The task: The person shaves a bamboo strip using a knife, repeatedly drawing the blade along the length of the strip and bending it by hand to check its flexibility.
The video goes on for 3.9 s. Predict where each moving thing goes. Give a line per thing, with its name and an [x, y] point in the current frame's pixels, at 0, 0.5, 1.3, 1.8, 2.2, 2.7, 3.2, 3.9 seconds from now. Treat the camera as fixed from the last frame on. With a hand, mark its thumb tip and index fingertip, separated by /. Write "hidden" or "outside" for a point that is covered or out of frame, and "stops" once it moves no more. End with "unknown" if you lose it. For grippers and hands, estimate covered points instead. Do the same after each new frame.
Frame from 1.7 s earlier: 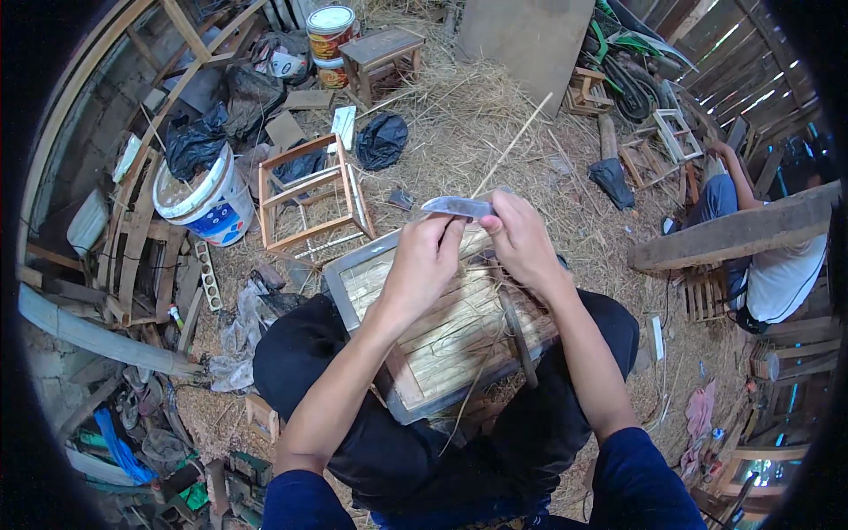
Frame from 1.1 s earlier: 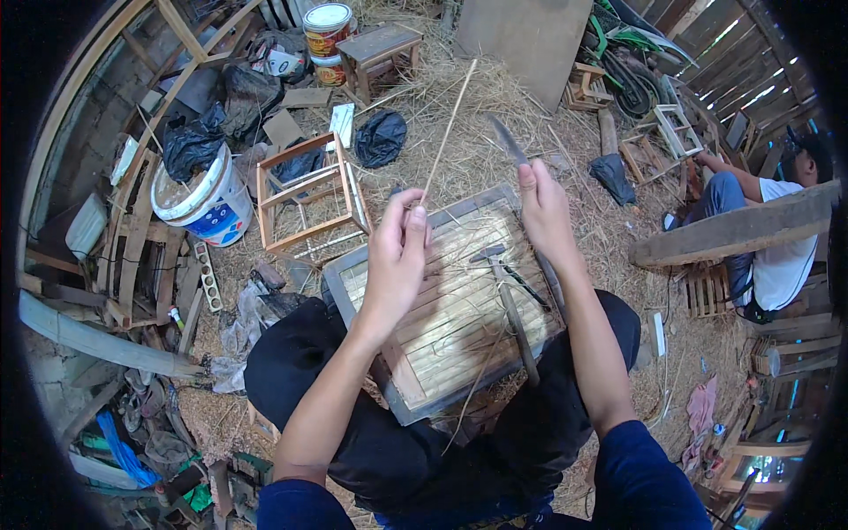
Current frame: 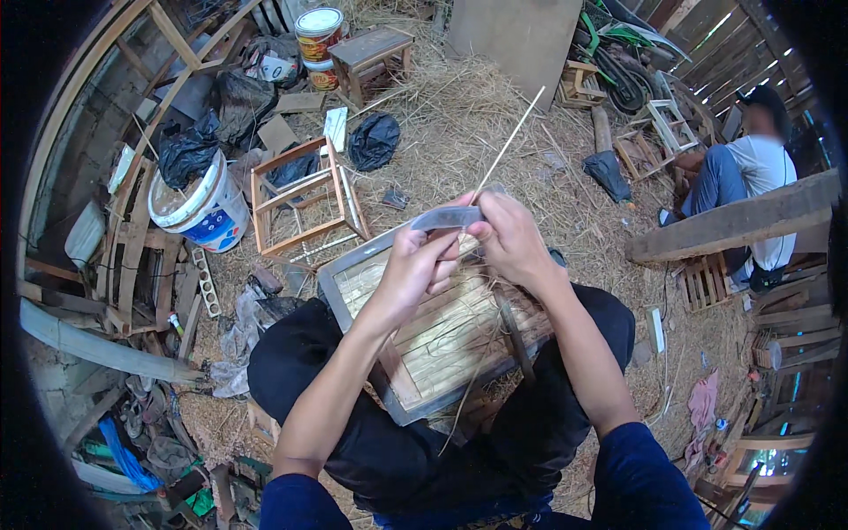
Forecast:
knife with black handle: [465, 216] [556, 149] [465, 217] [536, 145] [480, 187] [445, 219] [462, 210] [455, 205]
thin bamboo strip: [481, 185] [512, 201] [484, 192] [465, 200] [450, 206] [432, 214] [453, 170] [476, 176]
left hand: [456, 231]/[466, 197] [470, 250]/[481, 226] [465, 237]/[471, 208] [491, 270]/[501, 251] [442, 226]/[441, 225] [430, 218]/[421, 212] [443, 203]/[452, 200] [453, 217]/[457, 204]
right hand: [461, 227]/[484, 219] [561, 150]/[555, 170] [464, 228]/[468, 212] [543, 155]/[547, 177] [480, 191]/[496, 184] [459, 232]/[463, 226] [440, 228]/[433, 227] [460, 214]/[471, 181]

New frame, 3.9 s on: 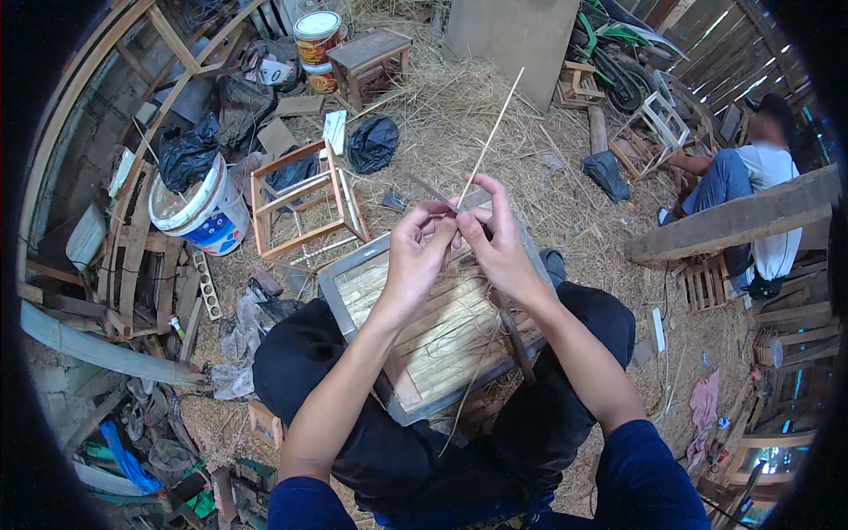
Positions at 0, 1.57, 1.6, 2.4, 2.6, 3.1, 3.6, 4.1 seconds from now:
knife with black handle: [453, 207] [472, 186] [462, 201] [444, 220] [491, 169] [445, 223] [466, 196] [457, 196]
thin bamboo strip: [473, 178] [476, 193] [477, 191] [473, 191] [476, 184] [478, 189] [480, 194] [462, 189]
left hand: [451, 219]/[455, 206] [452, 226]/[459, 218] [453, 227]/[459, 218] [454, 225]/[463, 211] [458, 224]/[467, 209] [458, 221]/[461, 212] [460, 229]/[465, 226] [447, 229]/[452, 214]
right hand: [458, 215]/[469, 182] [478, 199]/[489, 189] [469, 212]/[482, 200] [458, 220]/[478, 212] [492, 186]/[509, 190] [460, 220]/[481, 215] [475, 202]/[497, 201] [457, 209]/[481, 207]

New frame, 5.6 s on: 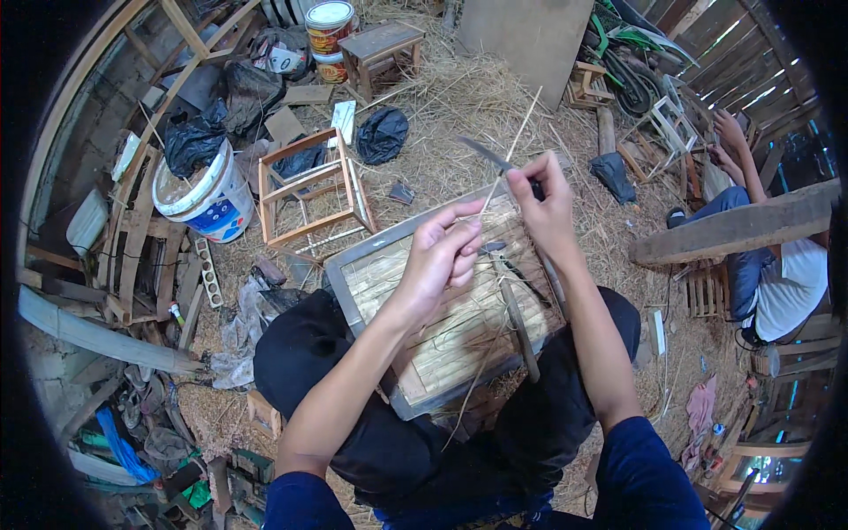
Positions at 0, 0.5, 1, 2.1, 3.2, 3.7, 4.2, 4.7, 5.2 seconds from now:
knife with black handle: [504, 164] [486, 191] [453, 216] [494, 166] [456, 213] [470, 191] [479, 181] [478, 186] [473, 197]
thin bamboo strip: [490, 196] [489, 197] [472, 199] [483, 211] [473, 206] [471, 204] [470, 210] [472, 205] [477, 206]
right hand: [498, 179]/[515, 184] [491, 196]/[509, 197] [461, 221]/[483, 216] [493, 181]/[512, 186] [463, 220]/[487, 213] [476, 205]/[497, 204] [480, 194]/[501, 197] [479, 197]/[501, 199] [480, 205]/[501, 203]

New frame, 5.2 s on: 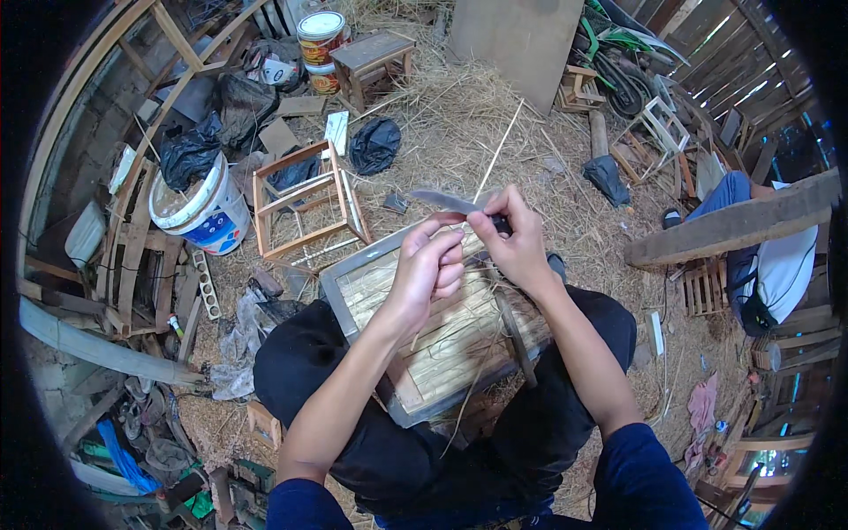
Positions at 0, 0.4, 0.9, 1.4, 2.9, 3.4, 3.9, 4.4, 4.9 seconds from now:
knife with black handle: [464, 207] [459, 209] [455, 216] [474, 195] [460, 225] [468, 233] [557, 160] [466, 204] [468, 222]
thin bamboo strip: [468, 216] [469, 215] [470, 216] [470, 215] [478, 188] [494, 188] [497, 195] [461, 188] [489, 195]
left hand: [457, 230]/[464, 217] [458, 230]/[467, 217] [459, 230]/[463, 223] [457, 234]/[466, 217] [459, 230]/[461, 199] [468, 242]/[472, 207] [471, 246]/[482, 221] [440, 233]/[446, 215] [468, 228]/[474, 212]
right hand: [471, 214]/[492, 212] [469, 216]/[493, 214] [467, 218]/[492, 214] [472, 208]/[497, 206] [464, 234]/[490, 223] [472, 244]/[506, 228] [561, 173]/[578, 188] [473, 217]/[500, 209] [479, 225]/[502, 218]

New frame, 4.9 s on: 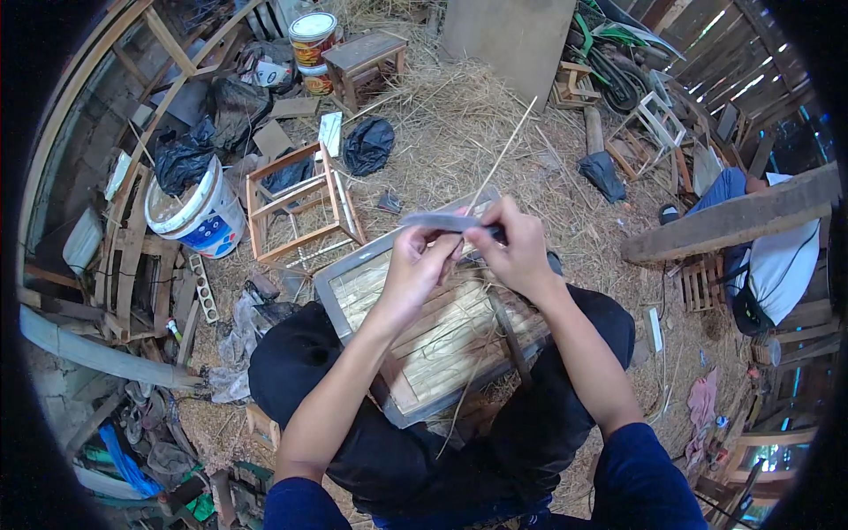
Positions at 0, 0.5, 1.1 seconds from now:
knife with black handle: [457, 223] [470, 204] hidden
right hand: [468, 225]/[492, 218] [476, 211]/[504, 196] [477, 205]/[492, 219]

